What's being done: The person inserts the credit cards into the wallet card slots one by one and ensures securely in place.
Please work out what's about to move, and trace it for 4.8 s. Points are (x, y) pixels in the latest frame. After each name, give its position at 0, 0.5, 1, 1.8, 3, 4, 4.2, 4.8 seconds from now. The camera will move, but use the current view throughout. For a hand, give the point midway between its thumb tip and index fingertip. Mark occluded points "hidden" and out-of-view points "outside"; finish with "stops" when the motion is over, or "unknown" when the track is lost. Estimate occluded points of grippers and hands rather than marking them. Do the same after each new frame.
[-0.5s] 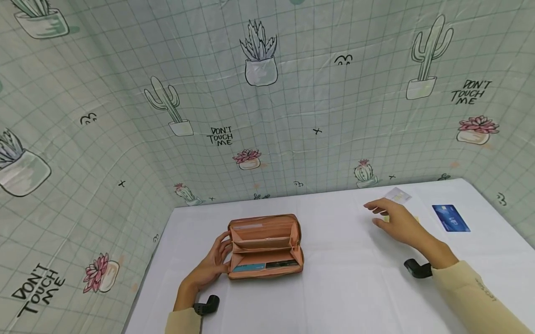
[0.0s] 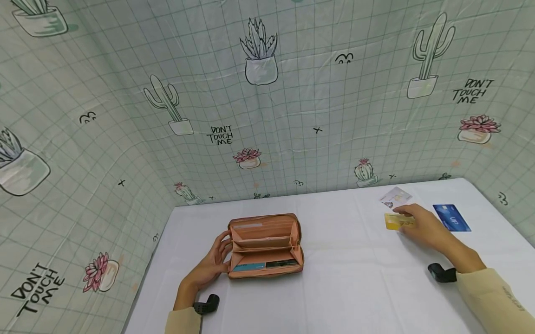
yellow credit card: (402, 222) (402, 222) (402, 224) (393, 222) (335, 212) (293, 210) (288, 210) (281, 212)
right hand: (396, 219) (403, 221) (405, 221) (393, 215) (341, 206) (300, 205) (295, 205) (287, 207)

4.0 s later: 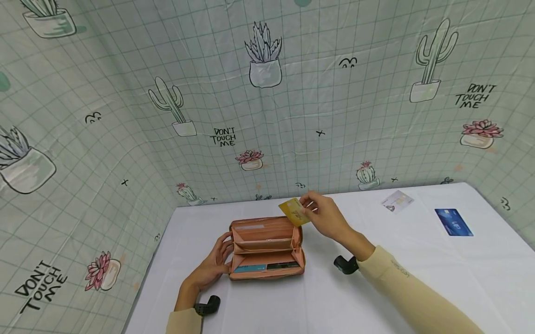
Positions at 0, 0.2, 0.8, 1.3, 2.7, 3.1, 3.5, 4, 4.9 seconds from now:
yellow credit card: (295, 212) (290, 212) (283, 213) (279, 217) (273, 225) stops
right hand: (302, 207) (297, 207) (289, 209) (283, 211) (279, 223) (280, 226) (284, 224) (328, 210) (425, 212)

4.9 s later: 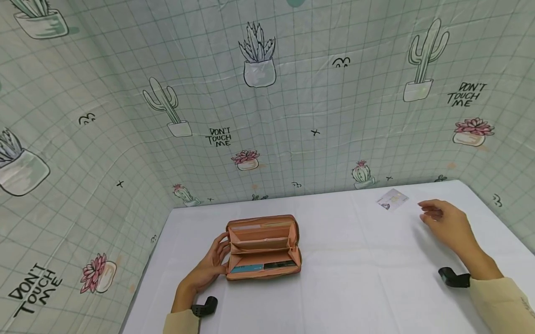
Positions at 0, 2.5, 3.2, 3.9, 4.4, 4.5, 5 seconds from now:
dark blue credit card: hidden (434, 214) (365, 214) (314, 215) (288, 212) (284, 213) (267, 215)
right hand: (419, 210) (439, 208) (370, 208) (321, 208) (296, 206) (292, 206) (274, 209)

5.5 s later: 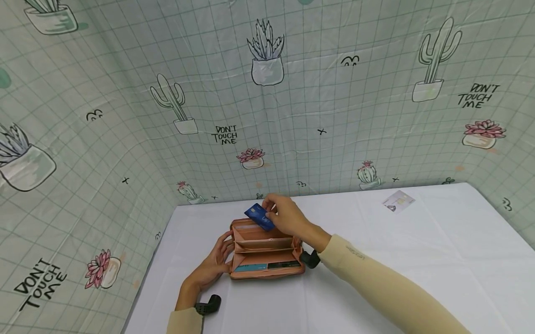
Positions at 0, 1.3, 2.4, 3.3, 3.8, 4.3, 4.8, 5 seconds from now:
dark blue credit card: (260, 217) (251, 221) (245, 224) (245, 226) stops
right hand: (266, 211) (256, 216) (247, 222) (247, 224) (248, 225) (248, 225) (250, 229) (247, 229)

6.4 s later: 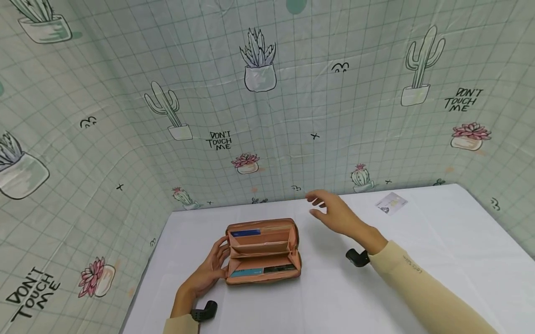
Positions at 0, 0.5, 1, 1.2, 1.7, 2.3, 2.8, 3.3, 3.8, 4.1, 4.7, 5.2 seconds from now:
silver-white credit card: (391, 203) (391, 203) (391, 203) (391, 202) (392, 203) (390, 205) (389, 205) (384, 206) (359, 202) (340, 202) (300, 207) (281, 213)
right hand: (310, 203) (359, 195) (392, 197) (398, 198) (399, 202) (393, 205) (393, 205) (391, 203) (368, 196) (348, 194) (308, 199) (287, 205)

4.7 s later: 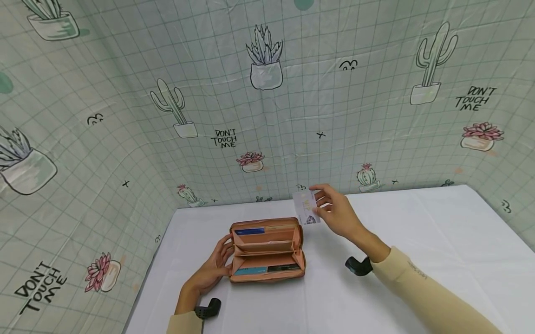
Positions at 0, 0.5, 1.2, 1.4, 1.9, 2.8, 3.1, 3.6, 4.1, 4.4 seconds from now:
silver-white credit card: (306, 207) (287, 213) (282, 217) (281, 218) (279, 222) (276, 225) stops
right hand: (313, 198) (292, 205) (286, 209) (286, 211) (281, 216) (277, 222) stops

